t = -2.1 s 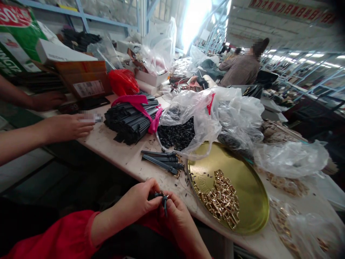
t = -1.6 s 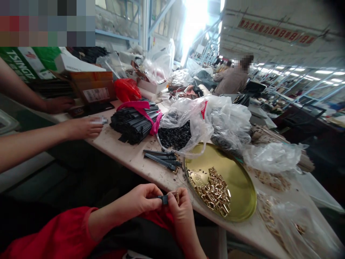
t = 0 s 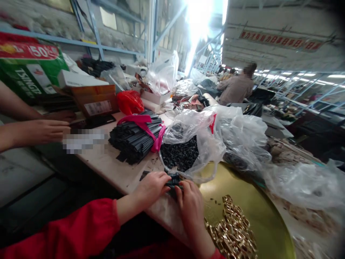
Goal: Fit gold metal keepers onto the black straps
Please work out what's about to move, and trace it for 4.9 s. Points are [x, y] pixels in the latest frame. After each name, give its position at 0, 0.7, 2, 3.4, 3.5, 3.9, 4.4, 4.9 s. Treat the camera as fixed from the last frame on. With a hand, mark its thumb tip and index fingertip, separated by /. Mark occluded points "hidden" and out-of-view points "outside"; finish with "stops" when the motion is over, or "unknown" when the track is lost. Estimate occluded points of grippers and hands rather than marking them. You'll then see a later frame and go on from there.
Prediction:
black strap with gold buckle: [172, 185] [155, 189] hidden hidden hidden hidden hidden hidden
black strap: hidden hidden [153, 214] [169, 214] [169, 213] [165, 221] [171, 211] [168, 216]
left hand: [168, 191]/[171, 186] [129, 146]/[125, 148] [163, 202]/[167, 199] [170, 220]/[170, 226] [169, 220]/[169, 228] [162, 226]/[159, 239] [171, 212]/[171, 216] [169, 223]/[161, 230]
right hand: [177, 190]/[177, 187] [166, 208]/[166, 194] [187, 165]/[188, 163] [188, 205]/[186, 213] [185, 208]/[185, 210] [176, 223]/[175, 213] [172, 215]/[173, 194] [192, 168]/[194, 160]

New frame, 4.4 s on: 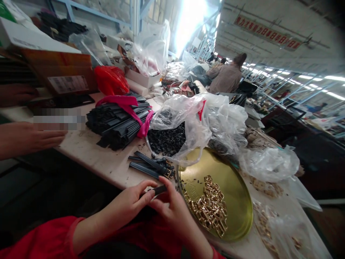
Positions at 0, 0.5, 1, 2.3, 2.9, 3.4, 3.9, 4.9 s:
black strap: [156, 191] [153, 196] [151, 222] [153, 194] [158, 214] [158, 223] [157, 215] [145, 172]
gold metal buckle: hidden hidden hidden [166, 194] [150, 213] [148, 222] [147, 218] hidden
left hand: [156, 192]/[156, 196] [154, 202]/[145, 209] [151, 231]/[148, 231] [153, 200]/[149, 211] [155, 222]/[150, 229] [153, 235]/[146, 239] [153, 224]/[145, 229] [144, 173]/[141, 180]
right hand: [157, 195]/[159, 177] [178, 152]/[180, 144] [197, 209]/[195, 210] [168, 195]/[168, 190] [160, 213]/[157, 216] [164, 218]/[158, 225] [158, 215]/[155, 217] [165, 152]/[162, 153]

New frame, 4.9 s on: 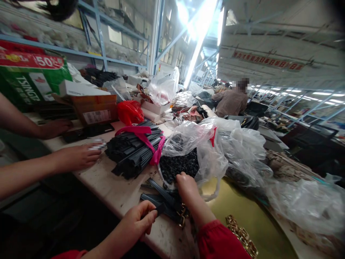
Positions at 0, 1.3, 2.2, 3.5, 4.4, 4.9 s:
black strap: [159, 209] outside outside [170, 217] stops
black strap: hidden hidden hidden outside [145, 212] [142, 188]
left hand: [158, 211]/[154, 219] outside outside outside [148, 203]/[152, 204] [142, 186]/[142, 180]
right hand: [179, 182]/[176, 183] outside outside [156, 244]/[150, 251] [185, 180]/[182, 182] [177, 181]/[181, 183]

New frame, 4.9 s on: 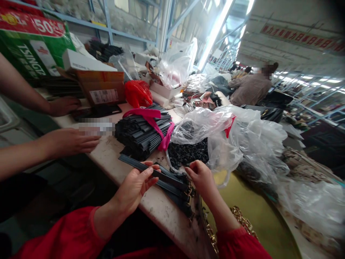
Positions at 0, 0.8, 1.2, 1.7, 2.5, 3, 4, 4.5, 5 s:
black strap: [151, 172] outside [166, 258] [184, 239] [187, 232] [175, 255] [175, 230] [172, 248] [169, 228]
gold metal buckle: hidden hidden hidden hidden outside outside [168, 234] [165, 249] hidden
left hand: [151, 170]/[151, 164] outside outside [183, 252]/[187, 242] outside outside [174, 246]/[167, 251] outside [171, 244]/[167, 246]
right hand: [186, 168]/[189, 171] outside/[186, 253] [186, 250]/[179, 244] [179, 249]/[181, 231] outside outside [175, 239]/[174, 238] [172, 257]/outside [196, 196]/[191, 202]

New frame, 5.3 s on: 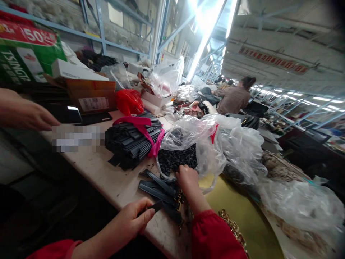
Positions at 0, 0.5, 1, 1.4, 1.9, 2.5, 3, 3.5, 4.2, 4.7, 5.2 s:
black strap: [155, 207] [161, 201] outside outside [159, 254] outside [167, 213] [150, 200] hidden hidden hidden
black strap: hidden hidden hidden hidden hidden hidden hidden hidden [143, 250] [146, 217] [131, 238]
gold metal buckle: hidden hidden outside outside [179, 258] outside [180, 223] hidden hidden hidden hidden
left hand: [157, 209]/[153, 219] [164, 204]/[164, 210] outside outside outside outside/[166, 244] [165, 219]/[161, 224] [130, 152]/[129, 152] [163, 222]/[156, 225] [152, 199]/[157, 197] [149, 216]/[154, 213]
right hand: [179, 172]/[179, 173] [173, 200]/[175, 205] outside outside [169, 248]/[175, 247] [166, 257]/outside [172, 216]/[170, 209] [165, 209]/[167, 193] [151, 231]/[143, 243] [175, 170]/[172, 168] [167, 187]/[170, 185]

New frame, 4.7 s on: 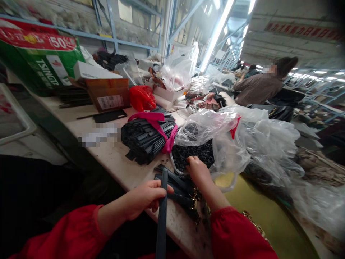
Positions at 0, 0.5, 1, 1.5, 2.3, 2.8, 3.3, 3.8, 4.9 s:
black strap: [162, 212] [149, 230] [172, 239] [187, 251] [191, 243] [196, 252] [191, 229] [186, 218] [171, 234]
gold metal buckle: hidden hidden hidden hidden [241, 209] [233, 228] hidden hidden [185, 254]
left hand: [168, 195]/[172, 193] [165, 212]/[170, 209] [169, 251]/outside [183, 256]/[185, 239] [193, 251]/[178, 256] outside [195, 245]/[189, 246] [191, 229]/[191, 229] [185, 255]/[181, 248]
right hand: [189, 167]/[186, 164] [182, 184]/[184, 182] [193, 238]/[185, 221] [178, 254]/[190, 216] [247, 216]/[244, 213] [241, 231]/[229, 220] [196, 256]/[186, 228] [192, 231]/[191, 196] outside/[183, 233]

